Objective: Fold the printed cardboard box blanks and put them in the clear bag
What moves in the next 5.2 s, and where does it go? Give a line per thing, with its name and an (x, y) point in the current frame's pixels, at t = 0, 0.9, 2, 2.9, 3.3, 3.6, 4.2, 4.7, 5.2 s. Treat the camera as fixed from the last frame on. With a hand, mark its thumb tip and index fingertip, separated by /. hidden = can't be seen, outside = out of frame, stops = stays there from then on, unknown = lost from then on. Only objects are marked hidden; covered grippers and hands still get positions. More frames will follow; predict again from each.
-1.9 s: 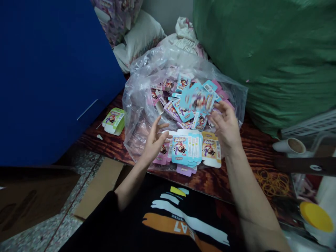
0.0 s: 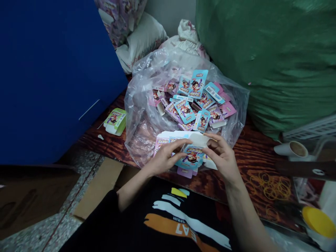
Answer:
blue printed cardboard box: (191, 155) (190, 163) (187, 161) (189, 139) (183, 121) stops
blue printed cardboard box: hidden hidden hidden (183, 158) (178, 149) (178, 149) (178, 158) (186, 156) (191, 153)
left hand: (187, 155)/(192, 143) (188, 160)/(188, 140) (185, 155)/(192, 146) (183, 143)/(179, 128) (175, 143)/(176, 136) (174, 142)/(174, 133) (180, 172)/(191, 166) (189, 151)/(191, 153) (185, 153)/(190, 145)
right hand: (201, 147)/(203, 136) (196, 151)/(197, 154) (197, 152)/(198, 155) (202, 127)/(200, 127) (182, 151)/(185, 135) (176, 151)/(176, 138) (185, 149)/(190, 155) (193, 147)/(190, 150) (200, 145)/(202, 132)

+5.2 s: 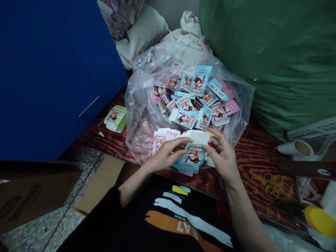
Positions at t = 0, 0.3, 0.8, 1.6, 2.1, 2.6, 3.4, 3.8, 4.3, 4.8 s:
blue printed cardboard box: (193, 152) (189, 158) (189, 160) (178, 86) (173, 92) stops
blue printed cardboard box: hidden hidden hidden (180, 153) (190, 145) (188, 144) (197, 137) (196, 140) (196, 148) (198, 146)
left hand: (187, 152)/(193, 143) (186, 153)/(187, 140) (185, 154)/(187, 141) (185, 101)/(184, 82) (185, 146)/(187, 134) (184, 143)/(185, 137) (190, 134)/(186, 134) (197, 154)/(192, 145) (200, 164)/(197, 154) (193, 144)/(194, 139)
right hand: (203, 144)/(204, 131) (196, 148)/(200, 152) (196, 151)/(193, 150) (190, 154)/(188, 134) (200, 137)/(200, 137) (191, 143)/(191, 142) (195, 141)/(203, 130) (198, 140)/(201, 146) (213, 140)/(202, 148) (209, 140)/(205, 142)

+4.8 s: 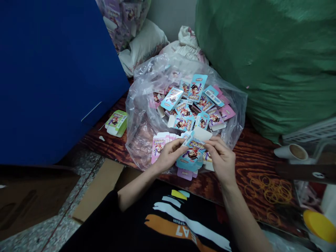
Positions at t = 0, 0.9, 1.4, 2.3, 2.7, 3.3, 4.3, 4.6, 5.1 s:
blue printed cardboard box: (194, 148) (189, 160) (185, 166) (207, 121) stops
blue printed cardboard box: hidden hidden (187, 143) (186, 151) (184, 158) (191, 152) (190, 161) (189, 162) (189, 166)
left hand: (190, 147)/(191, 142) (186, 158)/(188, 138) (185, 163)/(193, 153) (181, 146)/(182, 139) (188, 177)/(199, 169) (188, 147)/(190, 150) (187, 158)/(188, 143) stops
right hand: (205, 143)/(201, 145) (195, 145)/(198, 147) (194, 161)/(192, 162) (187, 143)/(191, 143) (193, 153)/(196, 162) (201, 147)/(197, 148) (196, 148)/(198, 148) (193, 153)/(194, 152) (195, 151)/(194, 154)

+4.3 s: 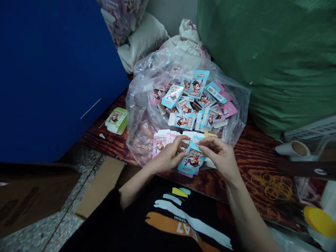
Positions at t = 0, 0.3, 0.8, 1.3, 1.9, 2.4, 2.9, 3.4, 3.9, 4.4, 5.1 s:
blue printed cardboard box: (192, 158) (191, 159) (191, 163) (186, 163) (193, 92) stops
stack of green box blanks: (117, 120) (117, 120) (117, 120) (117, 120) (119, 117) (155, 126) (182, 153) (180, 163) (181, 164) (175, 156) (162, 125)
left hand: (189, 155)/(190, 140) (187, 155)/(190, 139) (187, 156)/(191, 141) (179, 151)/(185, 139) (125, 126)/(108, 112) (157, 145)/(138, 116) (186, 156)/(181, 144) (185, 163)/(178, 155) (184, 160)/(182, 156) (168, 154)/(177, 148) (156, 124)/(156, 122)
right hand: (199, 145)/(200, 145) (195, 150)/(196, 149) (197, 148)/(196, 151) (191, 149)/(193, 147) (199, 132)/(198, 130) (176, 143)/(176, 126) (192, 152)/(199, 135) (190, 163)/(188, 167) (201, 169)/(199, 176) (206, 181)/(211, 190) (198, 182)/(188, 188)

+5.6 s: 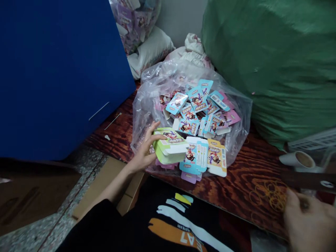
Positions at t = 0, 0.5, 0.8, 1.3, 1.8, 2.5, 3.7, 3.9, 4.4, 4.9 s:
stack of green box blanks: (170, 145) (167, 146) (170, 143) (174, 144) (168, 149) (181, 152) (182, 149) stops
green printed cardboard box: hidden hidden hidden hidden hidden (181, 150) (190, 152) (195, 173) (199, 168) (200, 171)
left hand: (166, 152)/(165, 140) (160, 149)/(165, 143) (162, 148)/(166, 141) (169, 153)/(169, 139) (166, 146)/(161, 133) (181, 150)/(171, 135) (190, 168)/(193, 148) (201, 191)/(207, 181) (198, 156)/(200, 156) (193, 164)/(198, 155)
right hand: (279, 185)/(286, 198) (177, 168)/(178, 155) (181, 163)/(181, 151) (173, 162)/(186, 139) (173, 139)/(175, 132) (196, 157)/(202, 145) (195, 152)/(196, 156) (198, 164)/(197, 172) (207, 156)/(202, 153) (208, 156)/(209, 159)

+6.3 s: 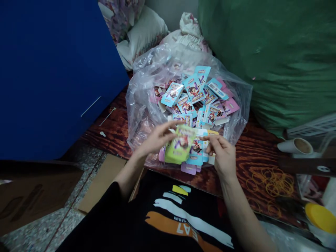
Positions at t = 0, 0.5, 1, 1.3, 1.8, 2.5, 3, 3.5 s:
green printed cardboard box: (181, 142) (163, 118) stops
green printed cardboard box: (174, 155) (177, 145) (188, 144) (186, 150) (195, 151) (193, 148) (190, 156) (186, 157)
left hand: (180, 133)/(184, 122) (180, 128)/(181, 113) (197, 157)/(196, 149) (192, 145)/(195, 147) (192, 153)/(193, 130) (188, 150)/(189, 130) (187, 154)/(190, 143) (185, 153)/(186, 136)
right hand: (205, 138)/(199, 140) (184, 139)/(182, 137) (203, 135)/(200, 141) (199, 138)/(196, 139) (207, 137)/(206, 138) (206, 141)/(208, 139) (200, 145)/(202, 143) (194, 144)/(196, 144)

